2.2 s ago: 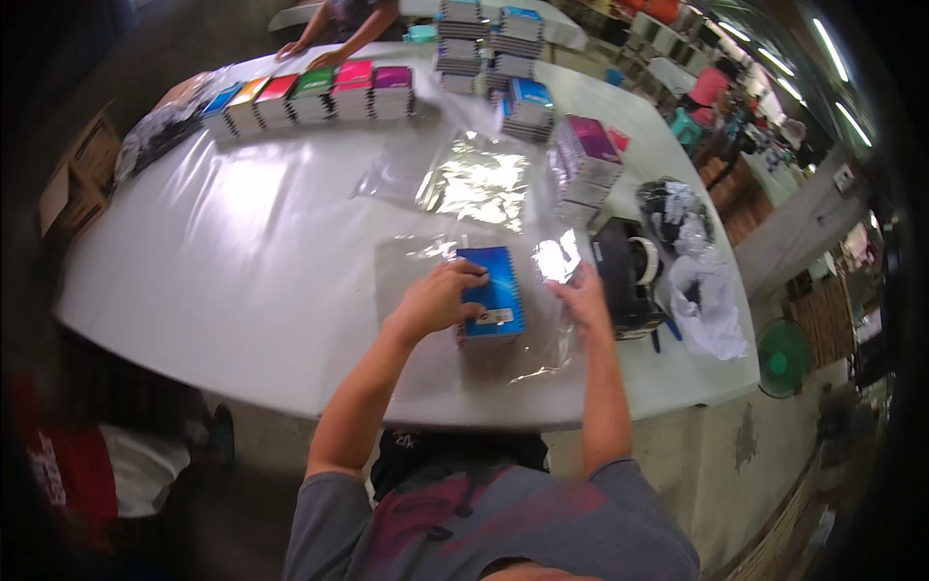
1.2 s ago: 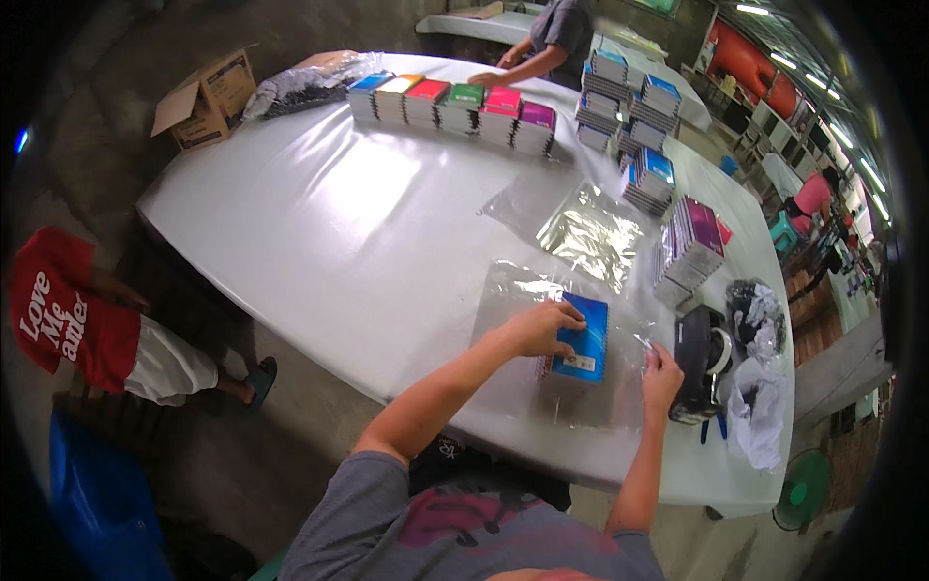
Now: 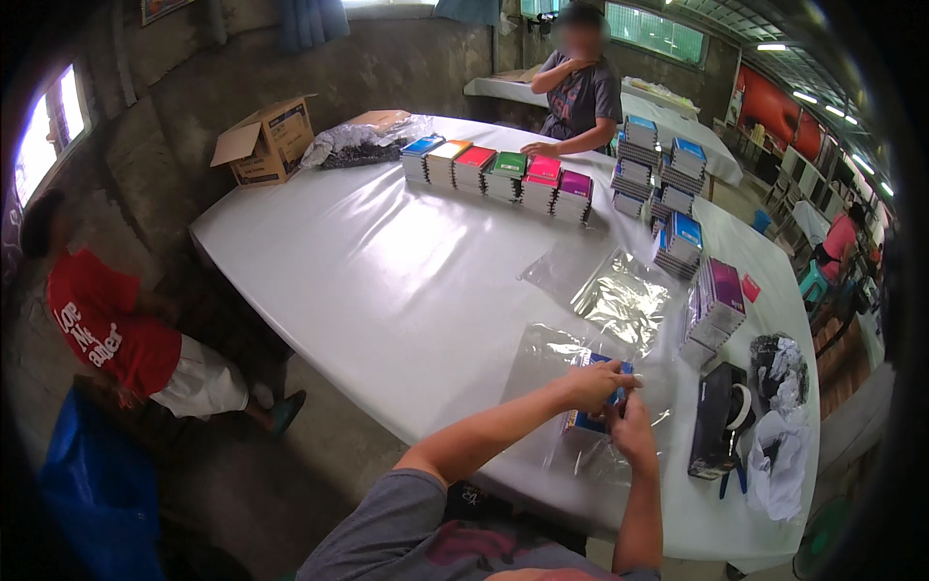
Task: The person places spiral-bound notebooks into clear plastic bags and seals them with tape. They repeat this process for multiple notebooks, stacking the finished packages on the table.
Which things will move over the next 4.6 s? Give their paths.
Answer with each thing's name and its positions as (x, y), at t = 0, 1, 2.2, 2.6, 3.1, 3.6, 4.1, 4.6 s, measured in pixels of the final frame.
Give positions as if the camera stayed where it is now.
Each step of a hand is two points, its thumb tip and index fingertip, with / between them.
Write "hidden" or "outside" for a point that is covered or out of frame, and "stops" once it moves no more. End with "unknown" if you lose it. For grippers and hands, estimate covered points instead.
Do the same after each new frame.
clear plastic wrapper: (602, 414) (607, 397) (594, 408) (595, 409) (596, 410) (594, 408) (595, 407) (583, 413)
left hand: (596, 409)/(636, 382) (592, 412)/(619, 382) (590, 418)/(603, 371) (596, 422)/(611, 375) (600, 428)/(612, 381) (586, 412)/(599, 367) (593, 429)/(609, 380) (587, 427)/(592, 361)
right hand: (600, 408)/(614, 388) (629, 325)/(628, 321) (611, 404)/(612, 394) (608, 399)/(608, 390) (606, 401)/(605, 390) (602, 404)/(602, 394) (602, 400)/(603, 393) (590, 407)/(584, 375)

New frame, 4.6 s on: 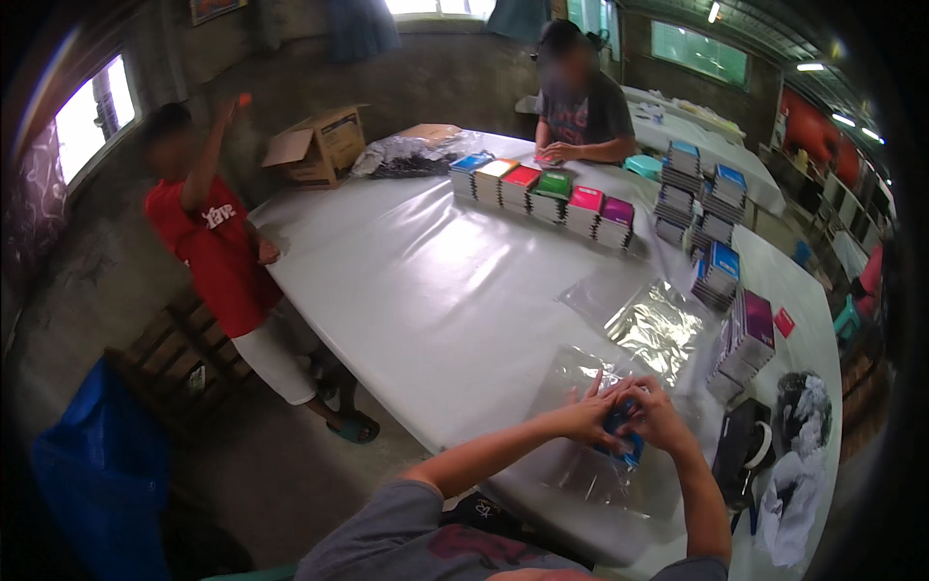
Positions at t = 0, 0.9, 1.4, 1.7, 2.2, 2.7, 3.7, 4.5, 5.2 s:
stack of spiral notebooks with blue cover: (621, 433) hidden hidden hidden hidden (653, 416) (628, 427) stops
clear plastic wrapper: (614, 440) hidden hidden hidden hidden (648, 414) (624, 437) stops
piece of clear tape: hidden hidden hidden hidden hidden hidden hidden (739, 528) (628, 411)
left hand: (615, 455)/(631, 389) (637, 414)/(641, 387) (633, 417)/(640, 385) (631, 422)/(640, 387) (629, 436)/(650, 390) (639, 436)/(649, 393) (617, 445)/(633, 395) (624, 452)/(641, 403) (622, 450)/(634, 397)
right hand: (621, 435)/(620, 403) (629, 424)/(628, 350) (622, 424)/(621, 358) (620, 425)/(618, 361) (628, 431)/(628, 372) (733, 467)/(768, 436) (750, 500)/(743, 505) (735, 529)/(744, 521) (617, 416)/(640, 356)

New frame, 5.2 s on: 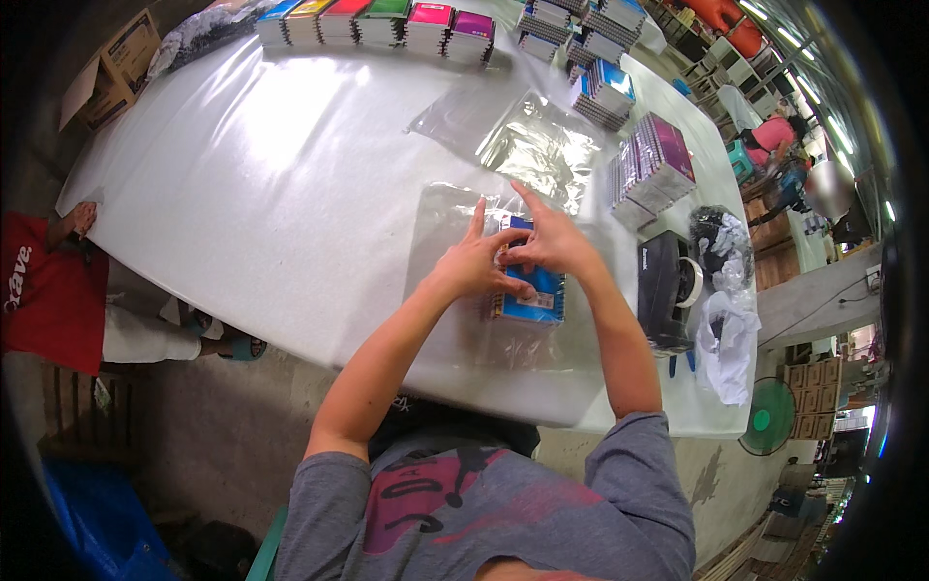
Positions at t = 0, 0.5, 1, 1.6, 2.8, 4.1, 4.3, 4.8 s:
stack of spiral notebooks with blue cover: (531, 276) (531, 273) (563, 281) (551, 290) (544, 303) (548, 301) (541, 299) (549, 303)
clear plastic wrapper: (530, 288) (529, 284) (565, 272) (553, 285) (547, 312) (550, 313) (544, 310) (552, 313)
left hand: (526, 301)/(520, 233) (528, 297)/(515, 225) (560, 353)/(516, 228) (546, 323)/(503, 239) (517, 351)/(566, 326) (552, 322)/(577, 284) (523, 356)/(555, 297) (496, 339)/(555, 311)
right hand: (507, 262)/(516, 185) (538, 274)/(578, 204) (545, 314)/(601, 247) (556, 310)/(588, 269) (545, 347)/(577, 302) (551, 332)/(552, 303) (543, 354)/(560, 303) (681, 332)/(675, 337)

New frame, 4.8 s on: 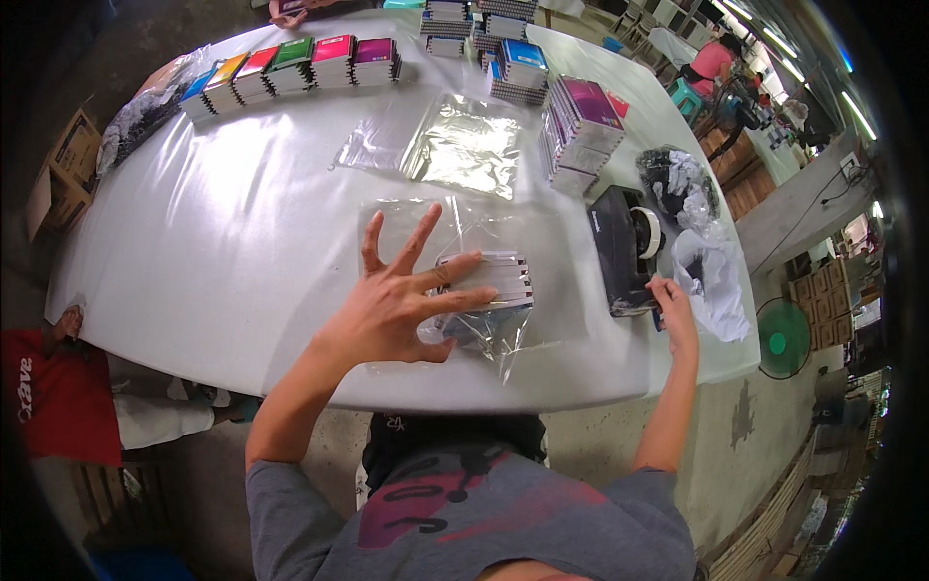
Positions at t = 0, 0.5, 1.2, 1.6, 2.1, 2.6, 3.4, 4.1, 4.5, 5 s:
clear plastic wrapper: (492, 302) (488, 304) (487, 307) (490, 296) (477, 285) (482, 282) (480, 283) stops
piece of clear tape: hidden (660, 304) (463, 282) hidden hidden hidden hidden hidden hidden hidden
left hand: (445, 342)/(492, 299) (433, 342)/(488, 299) (429, 352)/(493, 308) (476, 317)/(502, 303) (488, 300)/(435, 224) (487, 273)/(475, 257) (474, 268)/(463, 255) (465, 312)/(489, 284) (459, 315)/(485, 293) (460, 314)/(485, 295)
right hand: (654, 281)/(650, 288) (658, 310)/(653, 308) (471, 284)/(460, 183) (538, 309)/(528, 220) (498, 286)/(495, 272) (492, 262)/(493, 219) (496, 260)/(498, 252) (545, 316)/(525, 312) (660, 278)/(652, 287) (678, 303)/(669, 310)

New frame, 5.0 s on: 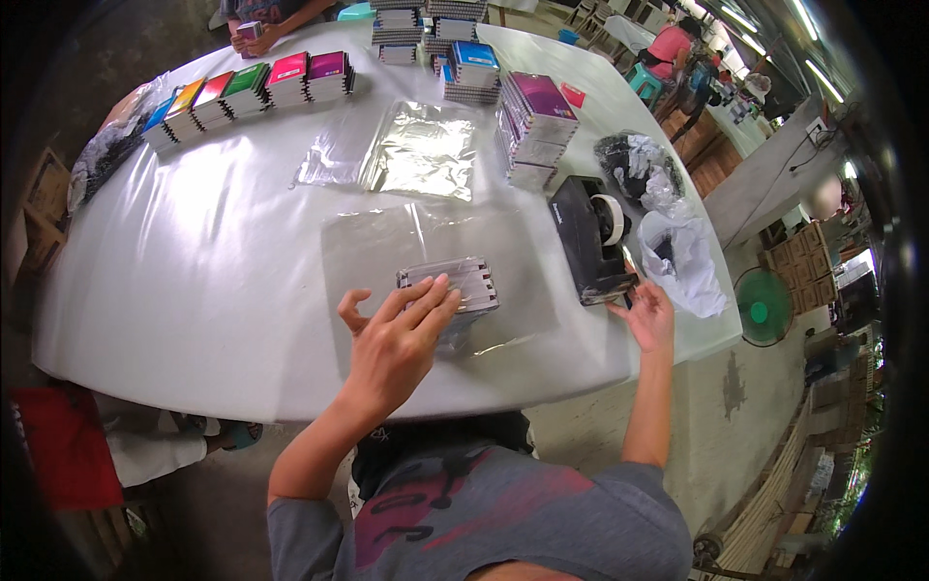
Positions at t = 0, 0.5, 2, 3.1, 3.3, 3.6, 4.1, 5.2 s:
stack of spiral notebooks with blue cover: (449, 296) (451, 298) (453, 302) (447, 319) (433, 308) (435, 314) (435, 314) (445, 300)
clear plastic wrapper: (449, 293) (451, 295) (456, 296) (447, 324) (432, 308) (435, 314) (435, 314) (446, 305)
piece of clear tape: (630, 276) (629, 298) (449, 309) hidden hidden hidden hidden hidden
left hand: (429, 320)/(451, 298) (435, 320)/(453, 299) (439, 347)/(458, 284) (433, 358)/(410, 299) (454, 342)/(411, 282) (447, 318)/(402, 313) (413, 279)/(388, 229) (397, 359)/(413, 301)
right hand: (651, 287)/(643, 294) (629, 317)/(620, 316) (455, 310)/(446, 329) (449, 364)/(460, 271) (471, 355)/(473, 286) (506, 324)/(510, 264) (521, 246)/(514, 239) (485, 350)/(465, 307)

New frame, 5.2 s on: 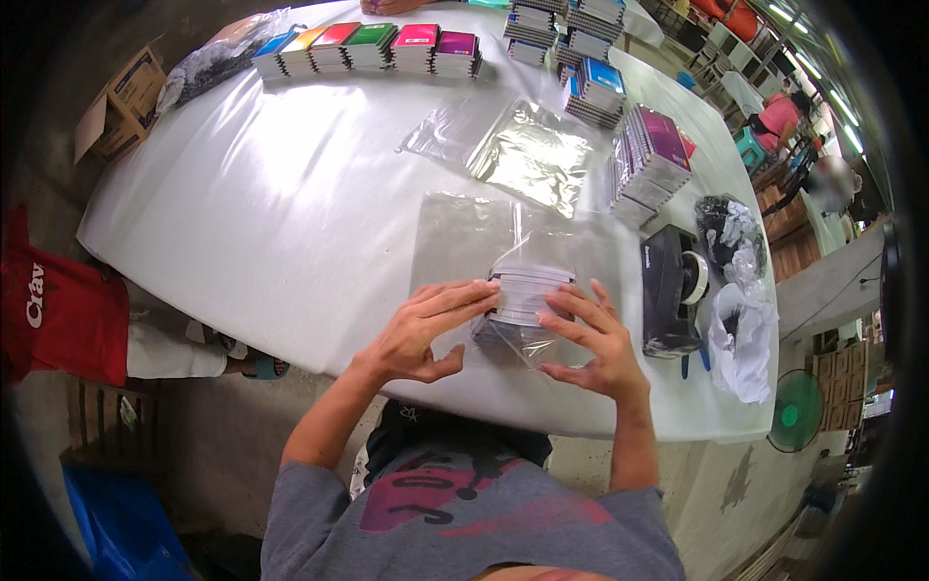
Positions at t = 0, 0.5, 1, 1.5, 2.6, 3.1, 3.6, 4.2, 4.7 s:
clear plastic wrapper: (527, 312) (534, 310) (533, 307) (534, 312) (533, 312) (531, 313) (530, 313) (517, 311) (521, 289)
piece of clear tape: hidden hidden hidden hidden (677, 320) (544, 282) hidden hidden hidden
left hand: (460, 348)/(497, 298) (469, 340)/(535, 311) (471, 340)/(539, 308) (460, 347)/(545, 319) (460, 347)/(546, 319) unknown
right hand: (545, 367)/(543, 320) (581, 319)/(580, 269) (586, 218)/(584, 204) (699, 328)/(693, 333) (679, 333)/(688, 304) (556, 286)/(570, 203) (544, 327)/(536, 305) (544, 314)/(607, 226) (538, 266)/(576, 201)

